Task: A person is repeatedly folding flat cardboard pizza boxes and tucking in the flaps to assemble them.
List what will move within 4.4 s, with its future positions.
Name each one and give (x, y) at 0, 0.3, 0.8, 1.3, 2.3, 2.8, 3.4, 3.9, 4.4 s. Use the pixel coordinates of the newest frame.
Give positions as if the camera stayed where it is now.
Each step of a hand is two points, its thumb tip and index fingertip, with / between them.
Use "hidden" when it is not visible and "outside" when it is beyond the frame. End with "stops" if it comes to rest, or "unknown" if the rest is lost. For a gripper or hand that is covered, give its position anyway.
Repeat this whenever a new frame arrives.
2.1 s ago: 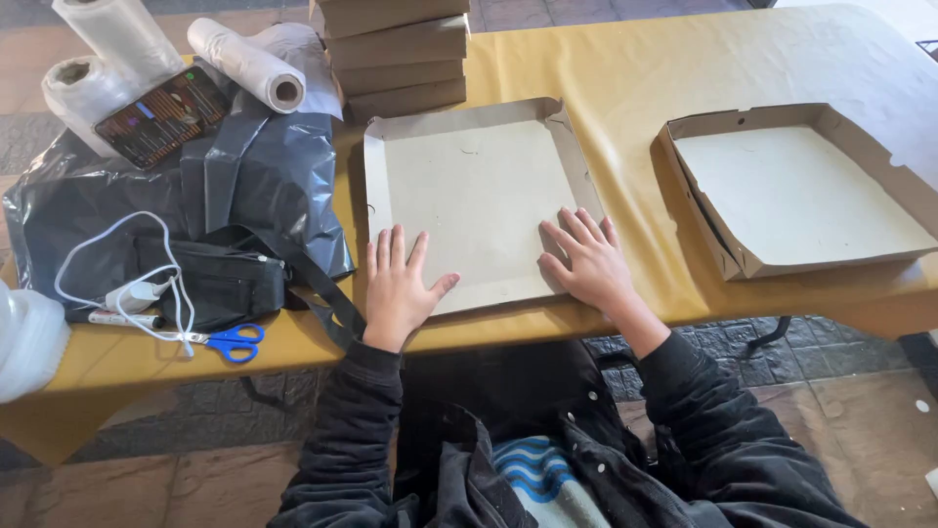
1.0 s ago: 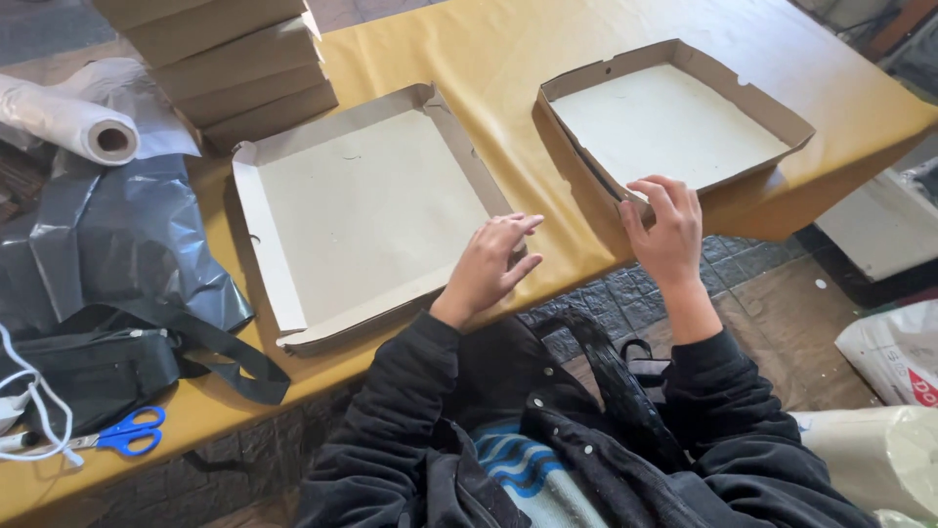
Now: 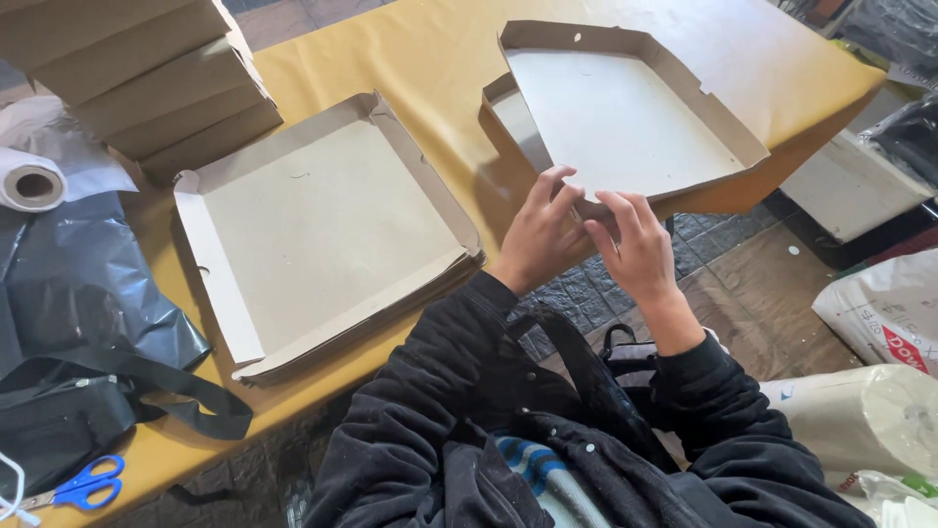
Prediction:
brown cardboard pizza box tray: (623, 117) (584, 123) (459, 160) (314, 211) (323, 231) (323, 227) (324, 226) (319, 229) (305, 234)
left hand: (594, 221)/(582, 198) (562, 224)/(537, 199) (425, 300)/(392, 281) (278, 355)/(244, 355) (426, 302)/(418, 272) (447, 256)/(443, 252) (447, 256)/(441, 253) (280, 320)/(287, 304) (240, 343)/(253, 353)
right hand: (587, 221)/(598, 191) (611, 214)/(635, 179) (594, 210)/(609, 190) (465, 237)/(462, 229) (463, 244)/(461, 219) (458, 244)/(462, 225) (468, 234)/(469, 218) (454, 246)/(449, 233) (365, 312)/(356, 296)

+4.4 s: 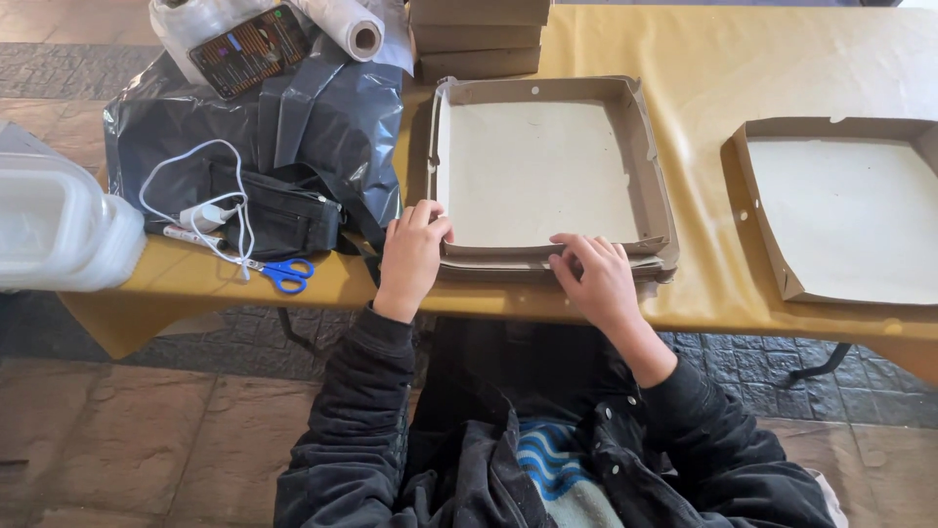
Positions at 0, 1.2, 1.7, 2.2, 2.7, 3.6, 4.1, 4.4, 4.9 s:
brown cardboard pizza box tray: (542, 170) (577, 191) (573, 193) (581, 203) (583, 200) (541, 178) (540, 183) (542, 190) (551, 191)
left hand: (441, 230)/(444, 244) (527, 283)/(538, 279) (532, 290)/(537, 284) (507, 263)/(505, 257) (471, 260)/(459, 264) (452, 235)/(442, 242) (462, 111)/(458, 104) (459, 96)/(461, 77) (459, 85)/(466, 87)
right hand: (553, 260)/(555, 242) (594, 272)/(595, 261) (587, 290)/(583, 289) (642, 280)/(634, 293) (712, 230)/(697, 240) (657, 191)/(663, 174) (519, 144)/(517, 130) (483, 133)/(478, 105) (483, 133)/(473, 103)

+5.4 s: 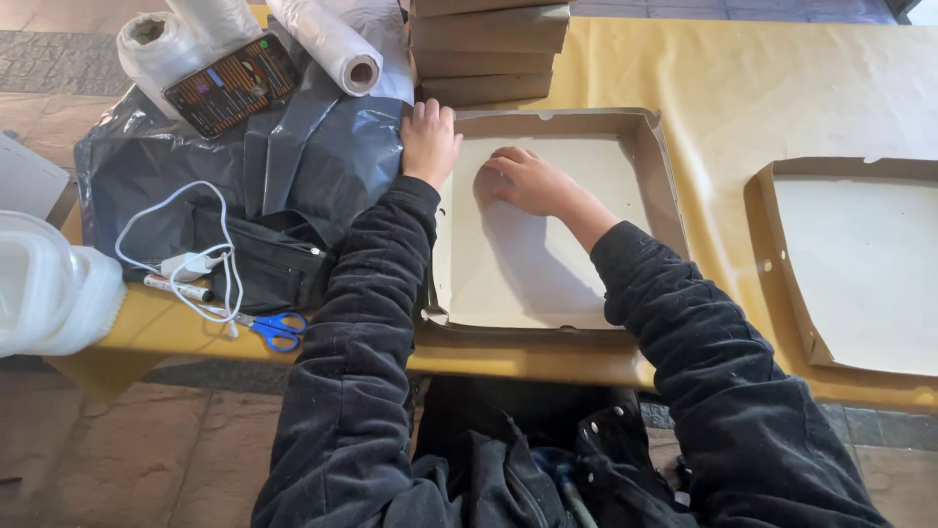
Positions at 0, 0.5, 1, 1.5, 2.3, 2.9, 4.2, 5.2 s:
brown cardboard pizza box tray: (872, 267) (872, 267) (872, 267) (872, 267) (872, 267) (891, 265) (643, 217) (546, 219)
left hand: (459, 140)/(446, 124) (485, 225)/(463, 207) (497, 291)/(466, 250) (502, 306)/(467, 254) (641, 349)/(642, 309) (836, 372)/(851, 334) (551, 342)/(548, 338) (471, 325)/(458, 314)
right hand: (494, 190)/(488, 164) (574, 251)/(571, 216) (618, 310)/(624, 270) (618, 327)/(621, 283) (783, 363)/(804, 337) (899, 422)/(937, 403) (807, 335)/(837, 301) (678, 311)/(681, 289)

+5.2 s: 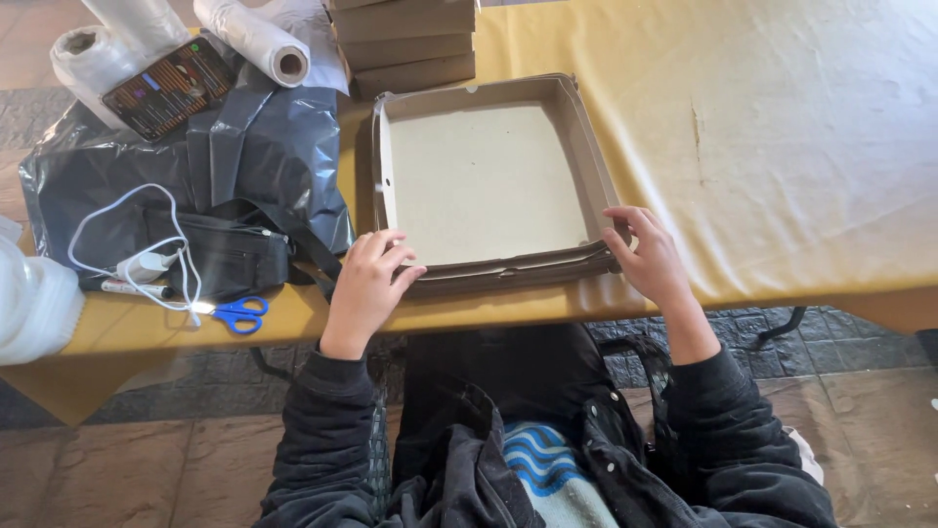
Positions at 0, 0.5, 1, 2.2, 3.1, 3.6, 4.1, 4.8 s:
brown cardboard pizza box tray: (487, 179) (484, 180) (483, 180) (485, 182) (485, 201) (504, 169) (515, 169) (518, 174)
left hand: (423, 268)/(410, 261) (587, 249)/(587, 245) (588, 235)/(579, 243) (427, 270)/(428, 267) (522, 336)/(523, 307) (597, 283)/(599, 257) (590, 274)/(602, 262) (564, 270)/(556, 258)
right hand: (606, 231)/(607, 213) (604, 233)/(616, 201) (605, 231)/(616, 204) (615, 236)/(622, 228) (599, 244)/(611, 236) (612, 259)/(612, 231) (612, 255)/(629, 219) (640, 254)/(647, 210)

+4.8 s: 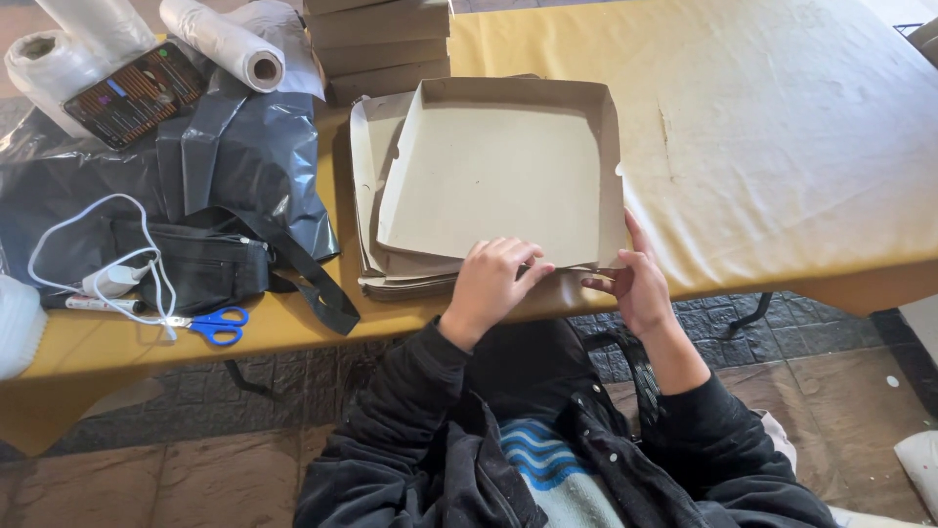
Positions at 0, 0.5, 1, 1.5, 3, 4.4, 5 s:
brown cardboard pizza box tray: (501, 177) (536, 177) (542, 187) (529, 203) (514, 175) (517, 184) (520, 190)
left hand: (550, 269)/(542, 258) (436, 271)/(430, 263) (481, 299)/(478, 294) (501, 323)/(526, 317) (542, 280)/(540, 266) (463, 290)/(483, 289) (517, 306)/(521, 291)
right hand: (621, 252)/(626, 209) (677, 235)/(668, 211) (683, 232)/(692, 222) (624, 247)/(662, 204) (613, 262)/(627, 212) (604, 234)/(651, 196) (567, 269)/(619, 214)

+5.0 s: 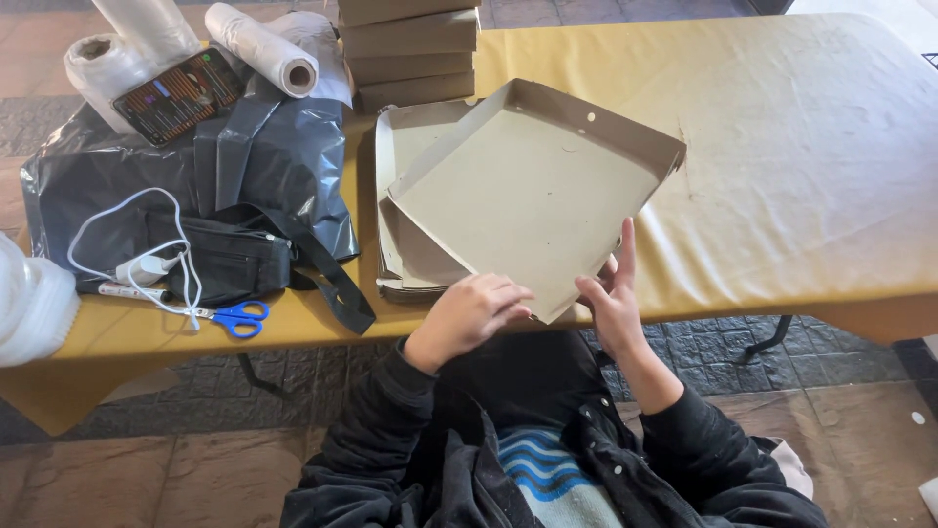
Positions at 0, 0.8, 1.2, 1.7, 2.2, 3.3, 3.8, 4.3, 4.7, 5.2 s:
brown cardboard pizza box tray: (536, 198) (532, 184) (503, 177) (485, 184) (482, 179) (482, 174) (485, 181) (481, 190) stops
left hand: (529, 312)/(532, 298) (430, 264)/(421, 263) (429, 273)/(416, 279) (433, 270)/(420, 273) (467, 258)/(454, 248) (497, 243)/(492, 244) (485, 258)/(477, 263) (454, 265)/(433, 232) stops
right hand: (580, 278)/(634, 225) (634, 230)/(618, 176) (612, 193)/(585, 153) (565, 185)/(570, 157) (555, 204)/(550, 183) (619, 238)/(619, 228) (589, 220)/(587, 211) (556, 259)/(554, 222) (561, 270)/(558, 230) (564, 258)/(562, 229)

